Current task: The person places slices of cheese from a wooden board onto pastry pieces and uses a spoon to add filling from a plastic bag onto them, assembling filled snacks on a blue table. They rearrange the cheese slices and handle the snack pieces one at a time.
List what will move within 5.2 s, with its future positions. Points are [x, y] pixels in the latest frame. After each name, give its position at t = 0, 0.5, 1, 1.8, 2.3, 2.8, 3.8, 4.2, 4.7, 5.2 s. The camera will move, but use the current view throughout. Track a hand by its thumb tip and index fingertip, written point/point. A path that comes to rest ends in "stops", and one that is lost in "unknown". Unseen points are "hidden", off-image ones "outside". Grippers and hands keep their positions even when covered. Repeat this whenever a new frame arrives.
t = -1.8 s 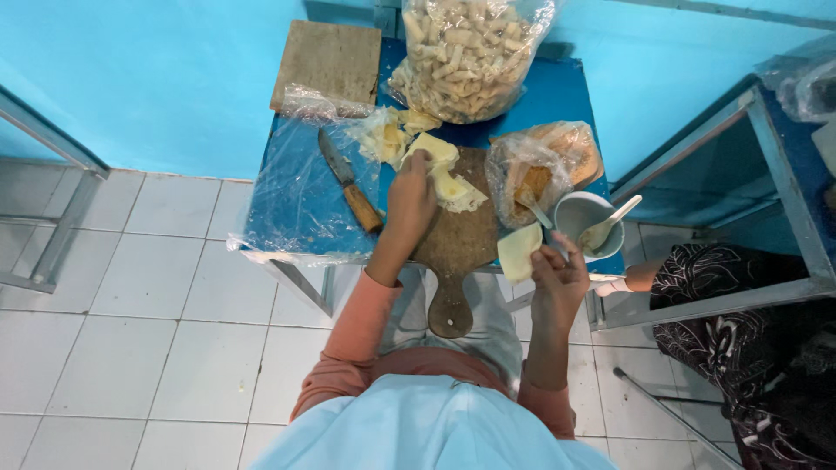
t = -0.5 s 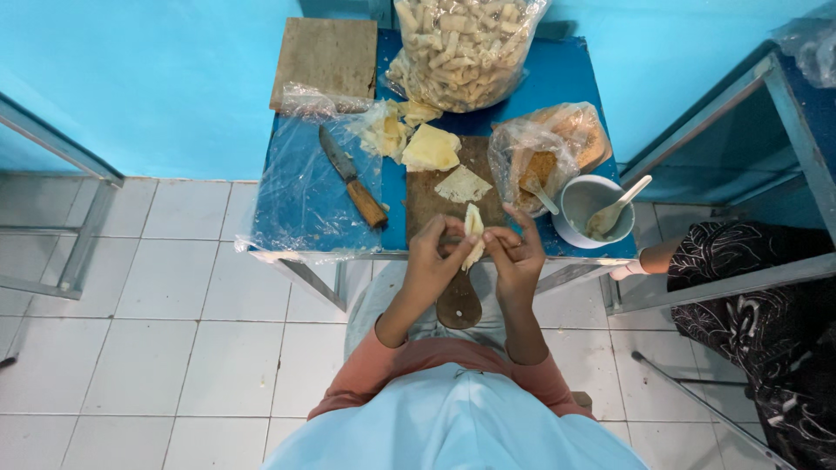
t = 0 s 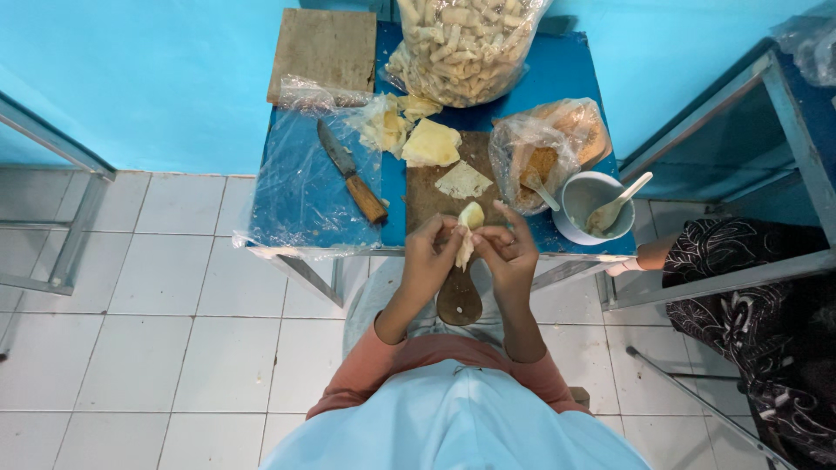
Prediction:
small bunch of pale yellow pastry sheets: [468, 231] [454, 230] [420, 218] [425, 222] [431, 225] [430, 224] [452, 229] [429, 222] [419, 218] [421, 217]
thin pale pastry sheet: hidden [480, 230] [484, 170] [466, 199] [461, 195] [461, 195] [461, 195] [461, 195] hidden hidden
thin pale pastry sheet: hidden hidden hidden hidden hidden hidden [475, 226] [503, 203] [460, 198] [460, 204]
left hand: [463, 230]/[459, 226] [453, 230]/[449, 230] [412, 217]/[408, 219] [413, 219]/[416, 222] [415, 220]/[420, 221] [413, 219]/[420, 221] [447, 233]/[444, 230] [413, 222]/[413, 223] [403, 220]/[403, 219] [406, 219]/[406, 220]
right hand: [474, 239]/[497, 203] [498, 232]/[509, 204] [484, 179]/[489, 159] [489, 189]/[488, 160] [473, 173]/[467, 141] [474, 171]/[461, 139] [486, 232]/[492, 207] [515, 207]/[535, 182] [475, 214]/[473, 183] [477, 194]/[478, 163]

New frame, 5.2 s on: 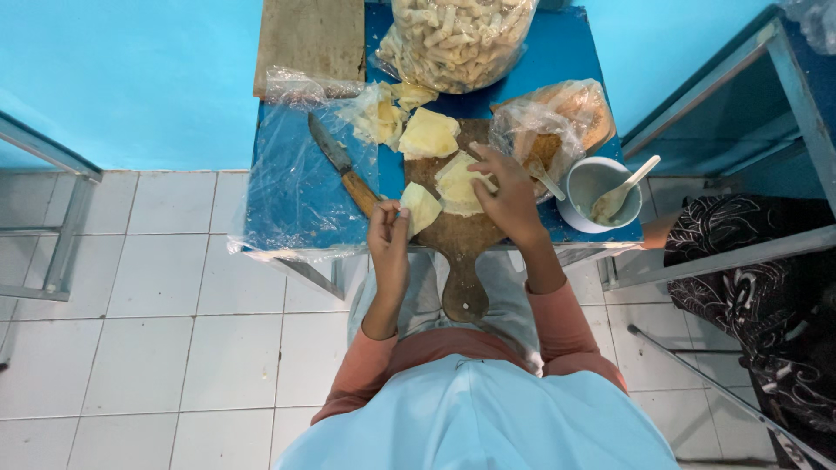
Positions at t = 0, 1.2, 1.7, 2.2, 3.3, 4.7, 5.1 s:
small bunch of pale yellow pastry sheets: [419, 208] [461, 226] [461, 228] [463, 229] [398, 213] [454, 220] [461, 229]
left hand: [404, 210]/[404, 212] [465, 234]/[454, 224] [443, 225]/[441, 222] [450, 226]/[442, 224] [388, 216]/[383, 214] [448, 231]/[436, 221] [450, 234]/[444, 221]
right hand: [476, 181]/[476, 149] [472, 231]/[493, 196] [480, 228]/[495, 194] [485, 226]/[498, 196] [466, 212]/[465, 191] [486, 226]/[510, 201] [474, 235]/[492, 202]

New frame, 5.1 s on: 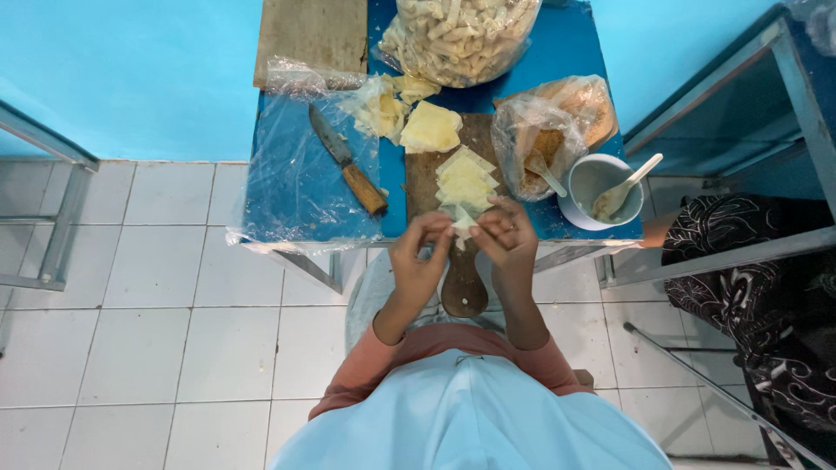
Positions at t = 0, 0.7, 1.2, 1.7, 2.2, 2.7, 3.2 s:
small bunch of pale yellow pastry sheets: [461, 225] [420, 218] [413, 218] [415, 218] [473, 232] [474, 250] [468, 227]
thin pale pastry sheet: hidden [516, 201] [465, 211] [465, 213] [466, 208] [466, 208] hidden
left hand: [449, 229]/[443, 216] [403, 214]/[395, 209] [396, 214]/[388, 210] [399, 214]/[390, 210] [458, 240]/[449, 227] [469, 250]/[474, 233] [454, 229]/[451, 215]
right hand: [473, 230]/[492, 198] [523, 210]/[542, 193] [472, 229]/[486, 194] [492, 237]/[477, 210] [488, 237]/[504, 207] [487, 250]/[501, 203] [483, 223]/[499, 179]

